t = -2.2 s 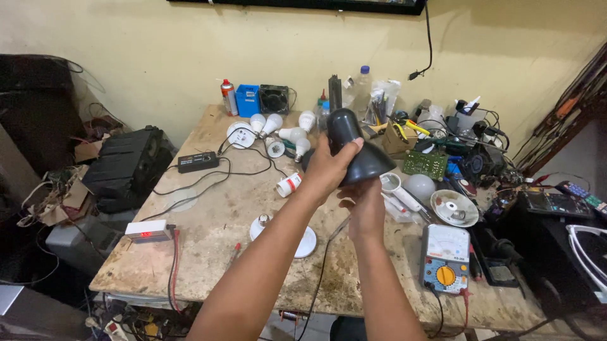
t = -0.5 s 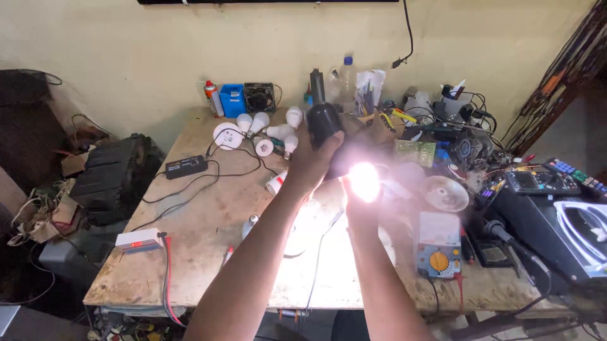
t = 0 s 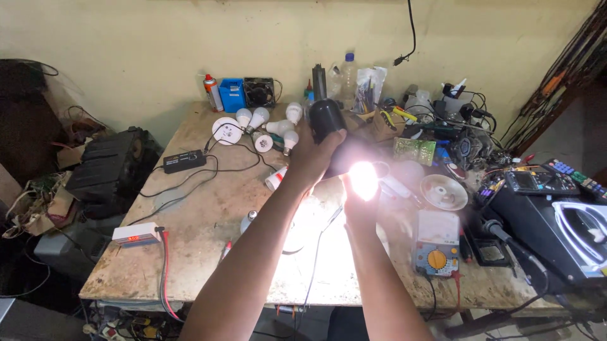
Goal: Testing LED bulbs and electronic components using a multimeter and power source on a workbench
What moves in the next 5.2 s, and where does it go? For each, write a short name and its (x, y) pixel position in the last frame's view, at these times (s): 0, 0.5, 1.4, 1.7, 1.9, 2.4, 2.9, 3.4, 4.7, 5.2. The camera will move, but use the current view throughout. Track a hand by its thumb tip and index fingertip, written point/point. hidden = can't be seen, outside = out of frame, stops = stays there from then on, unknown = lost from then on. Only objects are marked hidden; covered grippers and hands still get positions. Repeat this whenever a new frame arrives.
black desk lamp: (332, 138) (332, 132) (278, 122) (258, 120) (259, 115) (281, 135) (282, 134) hidden (340, 134) (340, 134)
left hand: (345, 132)/(325, 124) (345, 119)/(319, 109) (296, 94)/(283, 87) (274, 94)/(270, 85) (281, 88)/(272, 74) (313, 108)/(290, 88) (292, 116)/(280, 102) unknown
right hand: (332, 173)/(372, 162) (355, 259)/(364, 244) (326, 156)/(335, 147) (311, 145)/(322, 135) (310, 148)/(322, 143) (315, 151)/(320, 146) (353, 198)/(355, 190) outside outside (313, 322)/(319, 310)

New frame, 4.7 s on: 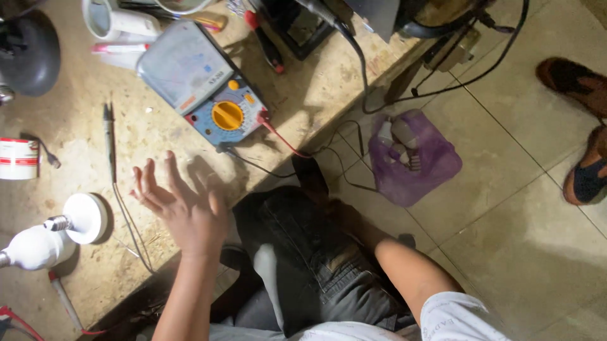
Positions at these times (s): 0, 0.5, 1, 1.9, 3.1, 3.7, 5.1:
analog multimeter with orange dial: (202, 87) (202, 87) (202, 87) (156, 65) (127, 67) stops
plastic bottle with blue label: hidden hidden hidden (231, 199) (106, 217) (121, 218) (118, 220)
left hand: (211, 179)/(171, 154) (226, 179)/(184, 154) (228, 178)/(187, 157) (100, 35)/(123, 31) (141, 220)/(80, 208) (151, 219)/(90, 214) (150, 221)/(86, 215)
right hand: (306, 233)/(309, 221) (254, 212)/(255, 196) (279, 224)/(281, 210) (245, 206)/(237, 158) (294, 45)/(296, 21) (293, 34)/(300, 6) (283, 61)/(295, 35)

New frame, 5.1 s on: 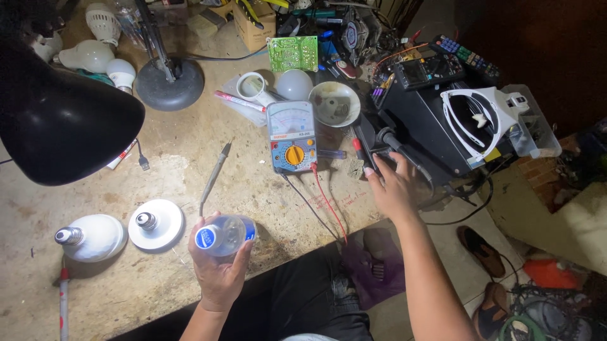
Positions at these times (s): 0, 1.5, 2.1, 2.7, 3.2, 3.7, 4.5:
right hand: (370, 172)/(374, 160) (400, 178)/(397, 160) (381, 174)/(386, 159) (384, 168)/(385, 157) (376, 171)/(380, 166) (378, 179)/(386, 167) (394, 169)/(396, 160)

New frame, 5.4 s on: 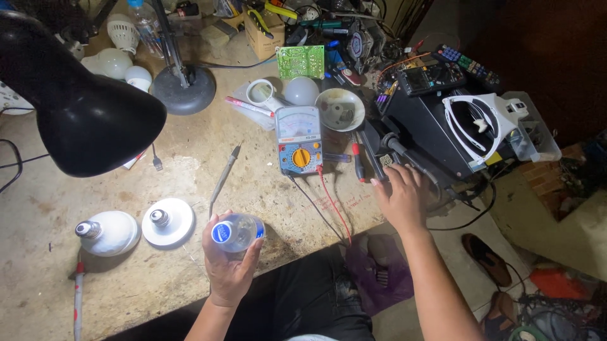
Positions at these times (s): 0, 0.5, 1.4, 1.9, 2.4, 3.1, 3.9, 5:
plastic bottle with blue label: (237, 232) (335, 224) (358, 191) (360, 198) (365, 200) (362, 202) (363, 202) (375, 259)
left hand: (260, 244)/(219, 219) (320, 227)/(315, 189) (298, 245)/(290, 223) (299, 247)/(291, 223) (299, 247)/(292, 224) (299, 247)/(292, 224) (298, 246)/(291, 223) (307, 244)/(295, 222)
right hand: (376, 182)/(385, 171) (333, 242)/(327, 214) (373, 192)/(349, 185) (374, 198)/(347, 190) (380, 202)/(356, 193) (376, 204)/(353, 196) (376, 203)/(352, 196) (366, 275)/(367, 247)

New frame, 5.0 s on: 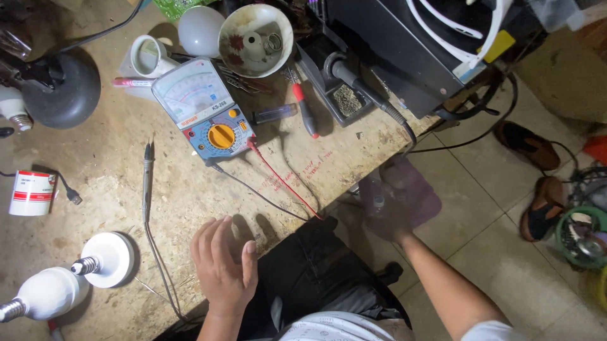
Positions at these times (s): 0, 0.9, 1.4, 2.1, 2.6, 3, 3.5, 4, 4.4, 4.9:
analog multimeter with orange dial: (203, 111) (203, 111) (203, 111) (203, 111) (196, 190) (256, 187) (266, 174) stops
purple lighter: (274, 114) (274, 114) (274, 114) (274, 114) (274, 114) (274, 114) (274, 114) (274, 114) (265, 117) (260, 119)
stained white bowl-shaped lamp housing: (256, 41) (256, 41) (256, 41) (256, 41) (256, 41) (256, 41) (228, 58) (268, 38) stops
left hand: (250, 244)/(230, 220) (244, 212)/(239, 209) (236, 250)/(203, 238) (80, 333)/outside (80, 336)/outside (80, 340)/outside (86, 329)/outside (107, 310)/(59, 317) (102, 324)/(51, 331) (91, 334)/(47, 336)

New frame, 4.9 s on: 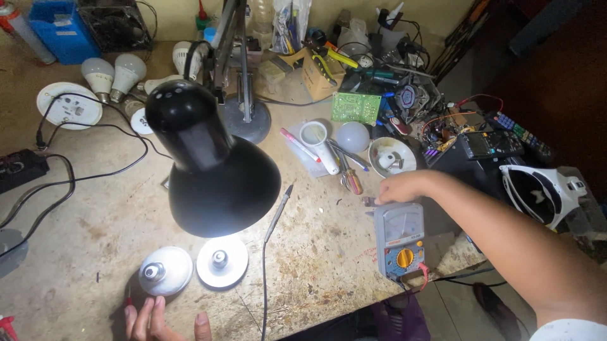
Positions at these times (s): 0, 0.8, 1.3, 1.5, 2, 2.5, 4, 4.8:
large rounded white LED bulb: (164, 271) (164, 271) (164, 271) (164, 271) (164, 271) (168, 261) (232, 215) hidden
flat white LED bulb: (221, 261) (225, 259) (183, 213) (170, 215) stops
silver craft knife with blue end: (349, 156) (360, 163) (344, 153) (350, 148) (329, 187) (305, 194) (330, 226) (321, 197)
purple lighter: (373, 202) (344, 207) stops
left hand: (199, 315)/(158, 300) (240, 280)/(215, 258) (195, 213)/(194, 207) (222, 236)/(208, 206) (315, 265)/(302, 233) (167, 263)/(153, 252) (244, 241)/(214, 205) (249, 210)/(227, 188)
right hand: (377, 202)/(386, 203) (358, 160)/(351, 154) (354, 160)/(359, 149) (366, 163)/(371, 157) (337, 213)/(334, 188) (236, 228)/(236, 200) (328, 234)/(328, 218) (271, 203)/(272, 191)

